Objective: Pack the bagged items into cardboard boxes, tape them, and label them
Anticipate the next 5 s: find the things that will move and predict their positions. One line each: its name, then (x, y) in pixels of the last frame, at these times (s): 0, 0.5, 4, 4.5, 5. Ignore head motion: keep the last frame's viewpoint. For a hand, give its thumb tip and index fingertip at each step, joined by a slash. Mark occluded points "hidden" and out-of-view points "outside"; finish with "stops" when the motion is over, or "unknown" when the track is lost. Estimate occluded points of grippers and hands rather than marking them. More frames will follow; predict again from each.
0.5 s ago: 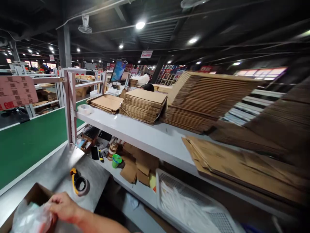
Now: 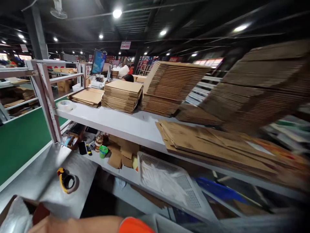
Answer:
brown cardboard box with white logo: (23, 214) (23, 214) outside outside outside
small bagged item: hidden hidden outside outside (30, 220)

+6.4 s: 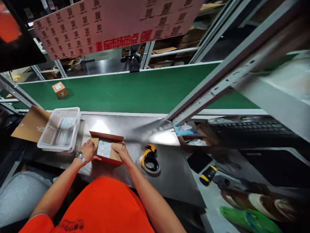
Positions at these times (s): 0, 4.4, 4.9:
brown cardboard box with white logo: (107, 148) (114, 159) (115, 155)
yellow tape dispenser: (150, 160) (131, 166) (141, 166)
left hand: (101, 160)/(96, 151) (108, 146)/(102, 154) unknown
right hand: (113, 147)/(117, 141) (136, 177)/(133, 169) (140, 170)/(137, 162)

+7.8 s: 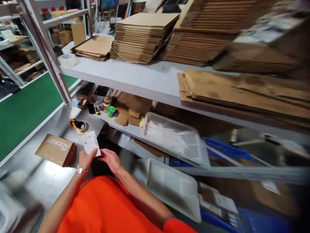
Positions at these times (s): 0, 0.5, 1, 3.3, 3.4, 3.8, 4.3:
white shipping label: (91, 143) (111, 143) (122, 144) (89, 161) (84, 158) (55, 151) (60, 149)
left hand: (97, 149)/(95, 149) (118, 147)/(115, 149) (131, 147)/(125, 150) (97, 169)/(97, 169) (91, 167)/(93, 168) (71, 171)/(75, 173) (58, 178)/(62, 179)
right hand: (100, 150)/(97, 153) (124, 152)/(119, 153) (134, 153)/(128, 154) (96, 165)/(96, 166) (87, 165)/(90, 165) (55, 154)/(64, 152) (63, 150)/(66, 149)

